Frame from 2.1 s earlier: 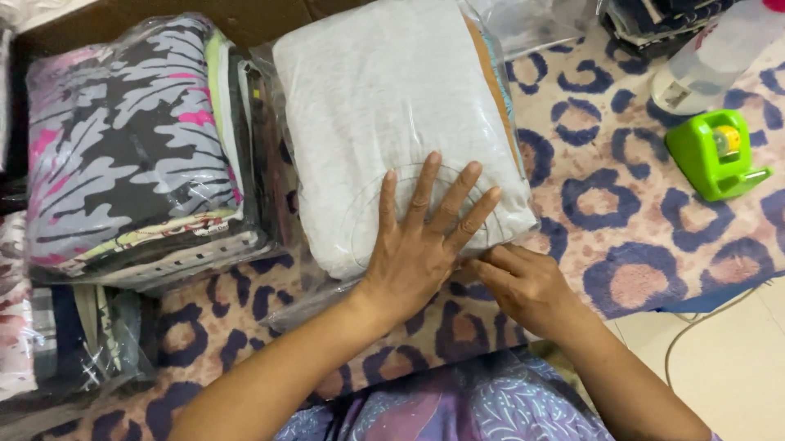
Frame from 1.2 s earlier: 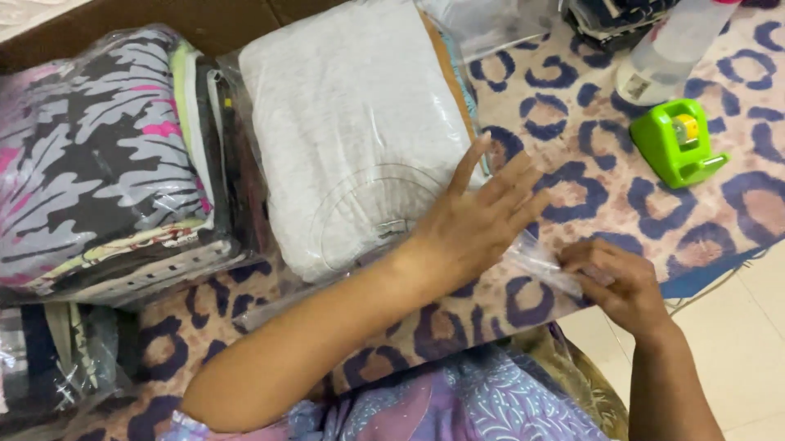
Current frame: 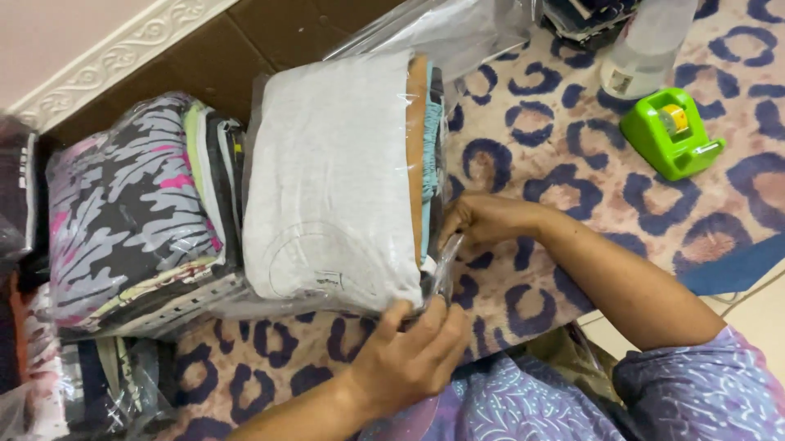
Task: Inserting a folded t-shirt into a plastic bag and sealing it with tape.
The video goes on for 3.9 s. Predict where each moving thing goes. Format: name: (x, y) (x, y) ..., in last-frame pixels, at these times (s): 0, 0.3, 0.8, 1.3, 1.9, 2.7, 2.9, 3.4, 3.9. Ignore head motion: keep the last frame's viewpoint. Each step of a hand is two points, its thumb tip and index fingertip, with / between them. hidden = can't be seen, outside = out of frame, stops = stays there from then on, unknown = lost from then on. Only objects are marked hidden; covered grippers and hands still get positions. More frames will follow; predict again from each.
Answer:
clear plastic bag of folded clothes with white t-shirt: (341, 186) (343, 184) (345, 181) (350, 183) (354, 180) (352, 177) (348, 179) (349, 176) (356, 178)
left hand: (463, 333)/(461, 318) (444, 280)/(449, 252) (461, 266)/(461, 275) (433, 283)/(442, 291) (440, 282)/(447, 285) (480, 293)/(475, 315) (465, 292)/(482, 285) (456, 335)/(463, 276) (527, 237)/(517, 241)
right hand: (468, 246)/(433, 255) (459, 262)/(453, 243) (481, 273)/(465, 252) (484, 278)/(482, 262) (454, 250)/(462, 244) (478, 314)/(452, 290) (478, 303)/(464, 308) (460, 294)/(452, 294) (534, 261)/(515, 239)

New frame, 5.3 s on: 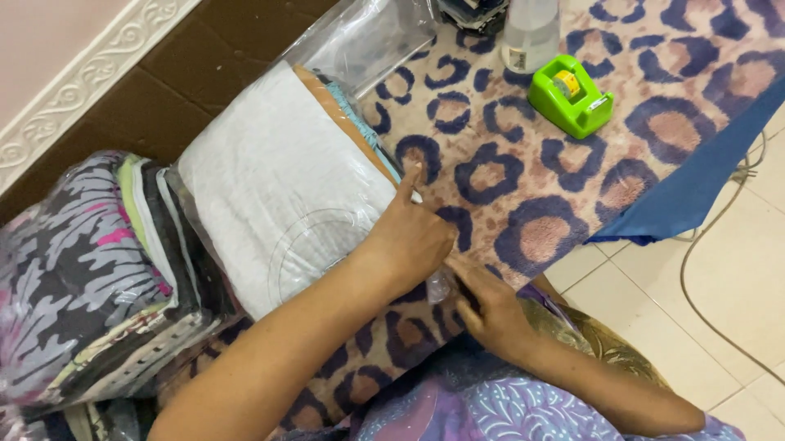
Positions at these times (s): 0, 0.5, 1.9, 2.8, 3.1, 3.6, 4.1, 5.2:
clear plastic bag of folded clothes with white t-shirt: (297, 194) (289, 196) (293, 211) (291, 205) (291, 202) (292, 193) (291, 189) (315, 191)
left hand: (444, 238)/(439, 243) (447, 248)/(463, 219) (457, 265)/(451, 259) (461, 248)/(460, 258) (468, 236)/(475, 225) (457, 217)/(455, 225) (451, 218)/(446, 235) (329, 319)/(340, 319)
right hand: (455, 292)/(447, 260) (507, 246)/(512, 234) (497, 243)/(499, 245) (494, 241)/(498, 239) (483, 250)/(484, 225) (458, 280)/(473, 250) (453, 287)/(457, 284) (474, 269)/(490, 262)

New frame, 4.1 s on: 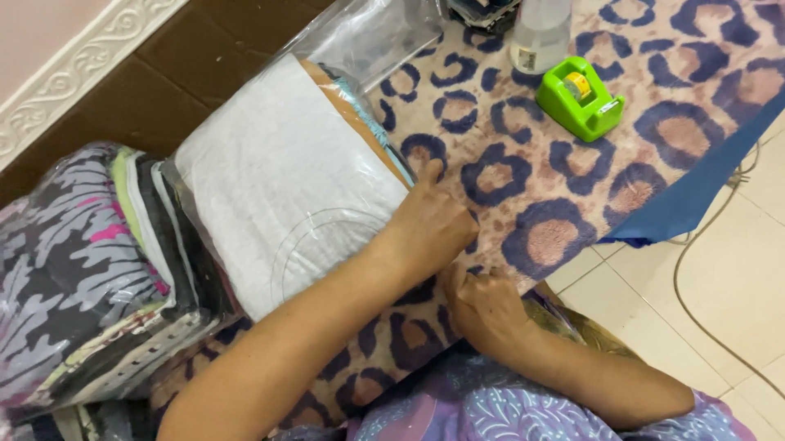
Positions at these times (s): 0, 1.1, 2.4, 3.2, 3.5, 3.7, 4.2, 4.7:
clear plastic bag of folded clothes with white t-shirt: (294, 187) (319, 190) (294, 201) (268, 215) (263, 218) (265, 218) (273, 218) (293, 205)
left hand: (460, 220)/(454, 237) (335, 323)/(346, 323) (342, 321)/(347, 324) (312, 314)/(330, 330) (316, 294)/(319, 310) (309, 295)/(312, 310) (297, 296)/(308, 312) (357, 271)/(290, 239)
right hand: (457, 289)/(461, 286) (479, 271)/(495, 264) (375, 310)/(376, 292) (338, 303)/(357, 318) (330, 314)/(362, 338) (329, 320)/(360, 339) (342, 303)/(367, 317) (387, 302)/(366, 282)

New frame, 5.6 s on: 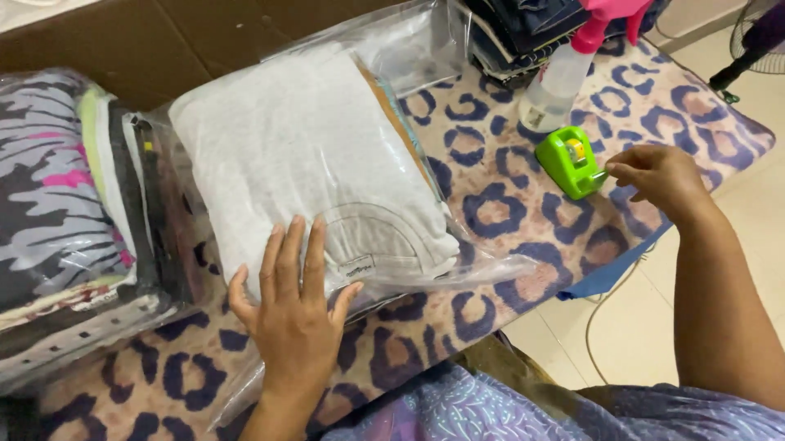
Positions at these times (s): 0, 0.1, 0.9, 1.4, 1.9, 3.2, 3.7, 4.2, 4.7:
clear plastic bag of folded clothes with white t-shirt: (313, 181) (310, 181) (313, 173) (308, 194) (302, 199) (290, 196) (307, 187) (316, 182) (336, 183)
piece of clear tape: hidden hidden (594, 177) (476, 336) (373, 298) hidden hidden hidden hidden
left hand: (357, 282)/(318, 224) (357, 282)/(318, 225) (358, 278)/(310, 227) (361, 286)/(309, 228) (342, 293)/(310, 231) (365, 294)/(306, 227) (370, 266)/(327, 220) (396, 303)/(380, 289) (474, 279)/(473, 276)
right hand: (608, 168)/(607, 166) (603, 167)/(600, 167) (605, 193)/(605, 192) (485, 330)/(487, 320) (379, 305)/(379, 296) (354, 289)/(370, 229) (345, 293)/(363, 207) (452, 308)/(465, 281) (494, 282)/(496, 275)

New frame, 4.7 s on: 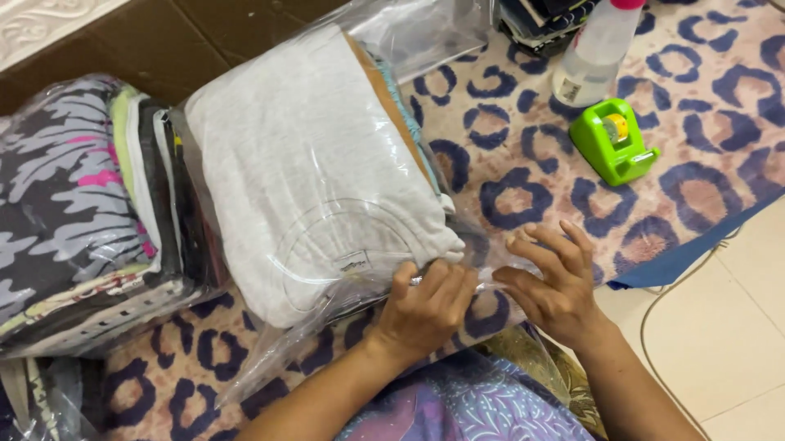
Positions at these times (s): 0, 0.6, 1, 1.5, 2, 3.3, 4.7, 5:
clear plastic bag of folded clothes with white t-shirt: (321, 179) (321, 180) (316, 187) (308, 172) (309, 165) (318, 173) (304, 151) (303, 149)
left hand: (467, 279)/(469, 275) (492, 266)/(491, 278) (465, 267)/(465, 278) (465, 215)/(465, 223) (469, 216)/(459, 241) (397, 304)/(423, 290) (415, 257)/(435, 235) (416, 255)/(451, 222)
right hand: (495, 281)/(498, 273) (522, 275)/(518, 257) (514, 289)/(518, 237) (492, 293)/(495, 297) (442, 299)/(429, 306) (438, 289)/(449, 279) (647, 152)/(645, 152) (662, 154)/(649, 161)

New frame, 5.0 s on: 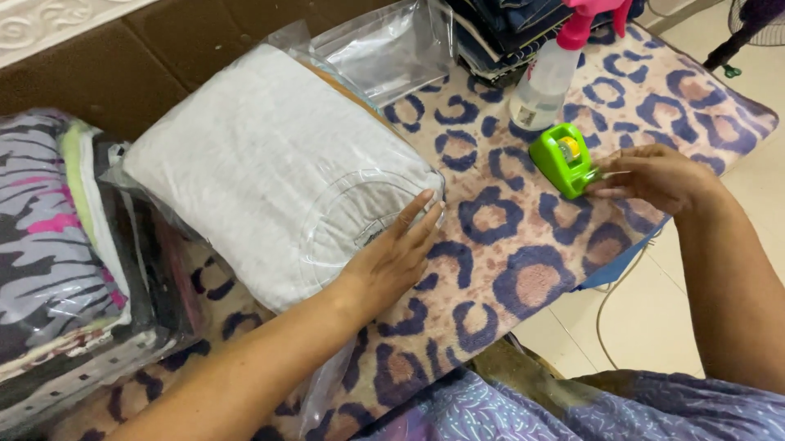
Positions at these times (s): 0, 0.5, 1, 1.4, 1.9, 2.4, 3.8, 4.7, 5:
clear plastic bag of folded clothes with white t-shirt: (288, 178) (285, 179) (286, 181) (288, 181) (305, 168) (304, 169) (301, 184) stops
piece of clear tape: (589, 175) (599, 176) (602, 178) (604, 202) (440, 261) (430, 269) hidden hidden hidden
left hand: (407, 274)/(438, 240) (409, 280)/(434, 248) (401, 284)/(432, 253) (404, 281)/(439, 248) (425, 261)/(433, 243) (417, 267)/(445, 237) (441, 259)/(438, 222) (412, 312)/(439, 270) (283, 341)/(303, 328)
right hand: (609, 167)/(599, 173) (610, 208)/(613, 204) (613, 199)/(616, 194) (601, 220)/(609, 224) (444, 265)/(444, 266) (433, 270)/(438, 277) (436, 278)/(435, 275) (424, 243)/(439, 189) (429, 259)/(450, 176)

